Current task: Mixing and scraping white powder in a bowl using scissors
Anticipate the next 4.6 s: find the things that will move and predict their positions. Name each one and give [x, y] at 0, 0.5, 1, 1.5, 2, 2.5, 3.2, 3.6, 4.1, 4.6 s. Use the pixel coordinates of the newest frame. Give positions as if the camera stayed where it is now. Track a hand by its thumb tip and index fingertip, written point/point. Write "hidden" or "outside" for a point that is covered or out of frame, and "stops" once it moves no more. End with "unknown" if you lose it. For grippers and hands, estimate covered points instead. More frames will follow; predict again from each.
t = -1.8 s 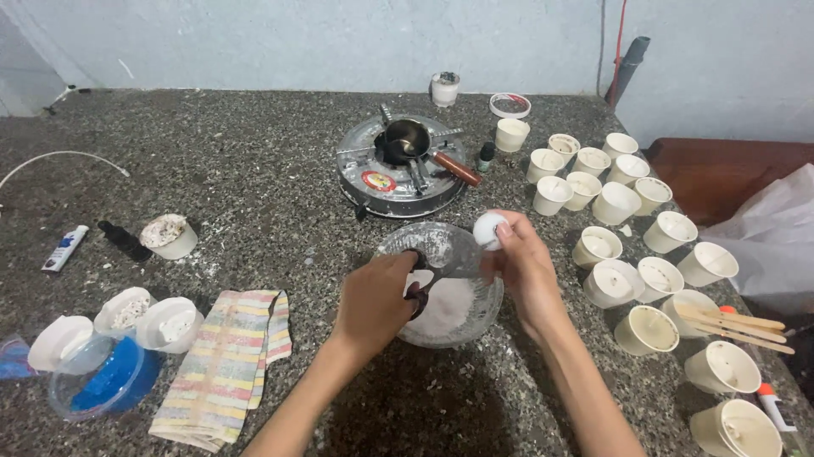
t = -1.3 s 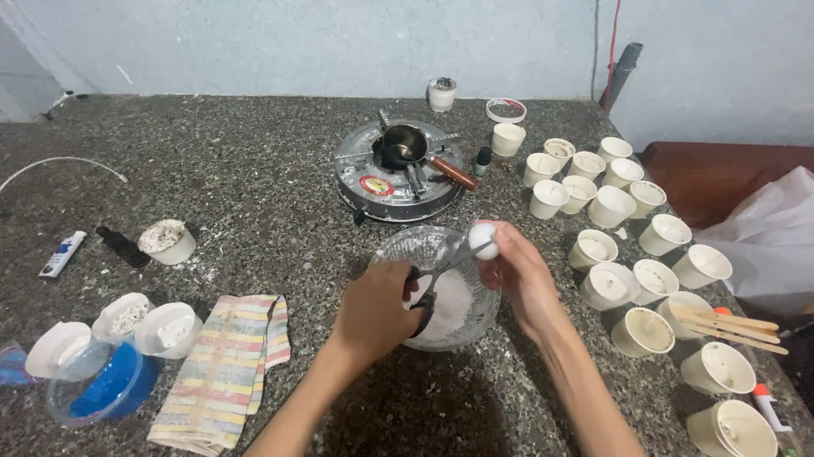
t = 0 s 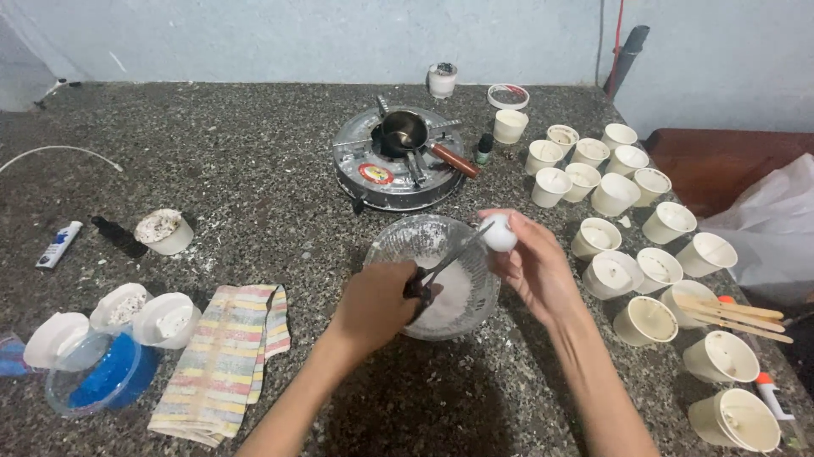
black-handled scissors: [435, 272] [435, 267] [437, 266] [430, 263] [415, 221] [423, 233] [412, 251] [422, 259] [430, 270] [428, 273]
small white wax candle: [499, 234] [490, 236] [486, 218] [481, 227] [493, 213] [470, 204] [470, 215] [471, 224] [486, 233] [483, 236]
left hand: [421, 300]/[413, 293] [422, 304]/[413, 288] [432, 298]/[412, 294] [422, 291]/[410, 287] [436, 247]/[402, 227] [421, 255]/[399, 261] [405, 272]/[390, 268] [419, 284]/[397, 284] [411, 300]/[399, 292] [416, 301]/[401, 295]
right hand: [515, 216]/[482, 214] [507, 218]/[478, 216] [504, 217]/[490, 206] [474, 237]/[493, 222] [479, 218]/[503, 215] [450, 211]/[474, 193] [448, 229]/[478, 192] [483, 218]/[472, 202] [523, 216]/[471, 212] [502, 228]/[494, 218]

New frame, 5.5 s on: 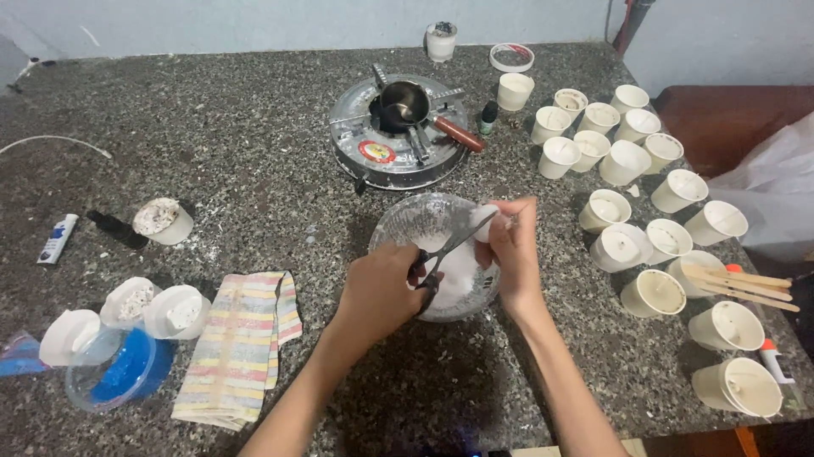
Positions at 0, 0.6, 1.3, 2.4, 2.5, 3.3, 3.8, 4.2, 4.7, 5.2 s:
left hand: [433, 287]/[418, 275] [429, 285]/[418, 274] [440, 289]/[422, 277] [440, 287]/[421, 271] [440, 284]/[418, 274] [431, 275]/[422, 263] [458, 287]/[431, 276] [454, 280]/[426, 277] stops

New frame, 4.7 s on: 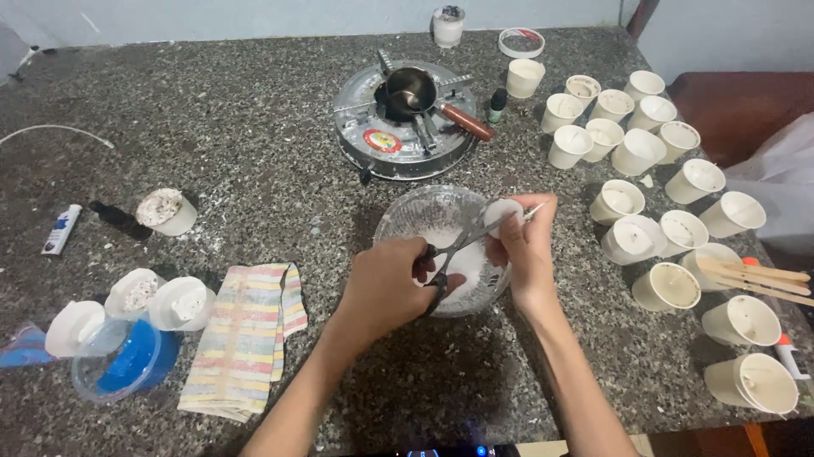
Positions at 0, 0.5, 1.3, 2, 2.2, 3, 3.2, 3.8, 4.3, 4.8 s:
black-handled scissors: [450, 250] [447, 250] [441, 258] [441, 241] [460, 249] [463, 257] [460, 259] [444, 257] [435, 255] [428, 250]
left hand: [461, 279]/[430, 273] [458, 274]/[431, 268] [451, 276]/[424, 286] [435, 262]/[427, 252] [452, 283]/[434, 262] [454, 291]/[433, 266] [442, 287]/[431, 277] [430, 283]/[418, 278] [419, 278]/[414, 275] [415, 274]/[409, 272]
right hand: [514, 210]/[511, 203] [503, 210]/[500, 204] [516, 209]/[505, 197] [525, 205]/[501, 198] [529, 204]/[502, 206] [533, 201]/[516, 205] [529, 201]/[515, 205] [522, 202]/[505, 204] [507, 207]/[509, 198] [474, 227]/[486, 195]

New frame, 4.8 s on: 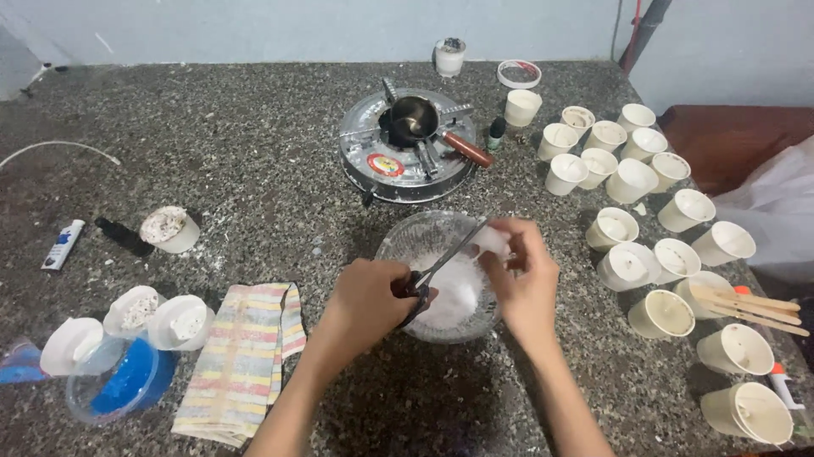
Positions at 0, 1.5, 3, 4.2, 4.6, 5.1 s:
black-handled scissors: [430, 273] [442, 271] [449, 270] [445, 269] [439, 272] [438, 270]
small white wax candle: [491, 242] [535, 243] [502, 236] [494, 235] [504, 232] [494, 238]
left hand: [417, 296]/[410, 294] [427, 299]/[418, 280] [446, 295]/[422, 287] [456, 297]/[417, 297] [426, 296]/[418, 289] [426, 296]/[419, 284]
right hand: [476, 251]/[488, 220] [569, 225]/[512, 228] [521, 234]/[499, 215] [506, 241]/[492, 220] [503, 241]/[512, 210] [485, 253]/[506, 216]

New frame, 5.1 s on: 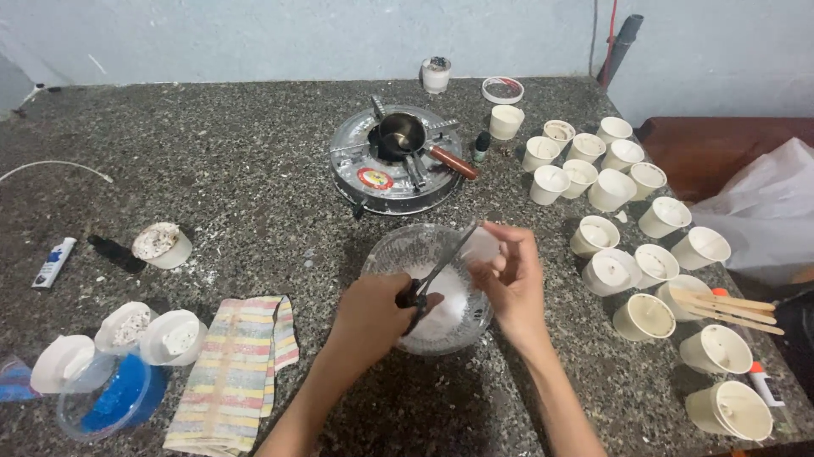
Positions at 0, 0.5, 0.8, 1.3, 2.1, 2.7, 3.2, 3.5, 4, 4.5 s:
small white wax candle: [481, 248] [483, 247] [492, 242] [499, 241] [499, 240] [488, 233] [499, 229] [498, 233] [500, 232] [493, 243]
left hand: [417, 306]/[410, 294] [420, 308]/[412, 293] [425, 312]/[410, 295] [444, 305]/[403, 314] [443, 302]/[410, 287] [428, 292]/[409, 285] [435, 298]/[414, 299] [431, 297]/[412, 306] [444, 294]/[412, 311] [433, 303]/[419, 309]
right hand: [473, 262]/[492, 225] [475, 261]/[497, 226] [502, 246]/[494, 223] [520, 245]/[482, 229] [524, 237]/[490, 224] [527, 231]/[475, 236] [536, 214]/[482, 260] [527, 216]/[496, 236] [524, 225]/[505, 210] [495, 240]/[490, 236]

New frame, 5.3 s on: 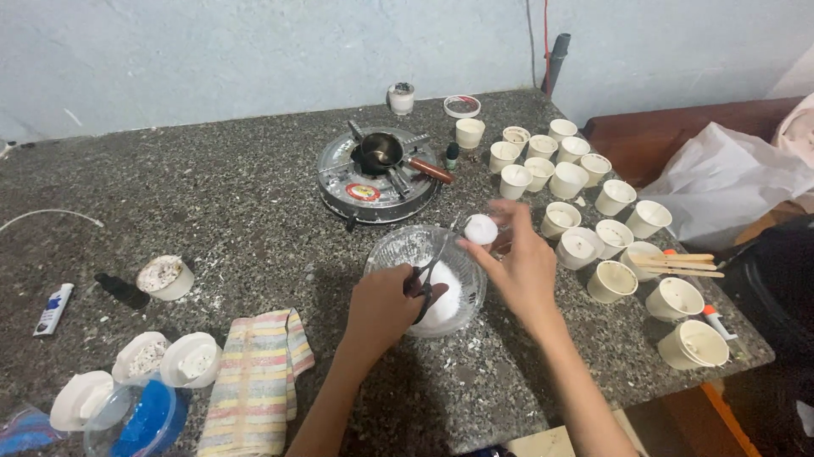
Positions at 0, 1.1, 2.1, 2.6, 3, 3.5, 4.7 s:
small white wax candle: [481, 230] [475, 228] [465, 230] [473, 228] [480, 225] [479, 221] [469, 218]
left hand: [427, 294]/[416, 294] [434, 295]/[419, 295] [444, 291]/[421, 296] [447, 289]/[417, 293] [446, 287]/[417, 296] [448, 296]/[425, 299] [447, 286]/[418, 287]
right hand: [462, 243]/[498, 208] [487, 226]/[475, 208] [488, 218]/[471, 214] [493, 209]/[474, 213] [482, 204]/[480, 217] [472, 202]/[475, 210] [477, 206]/[458, 211]

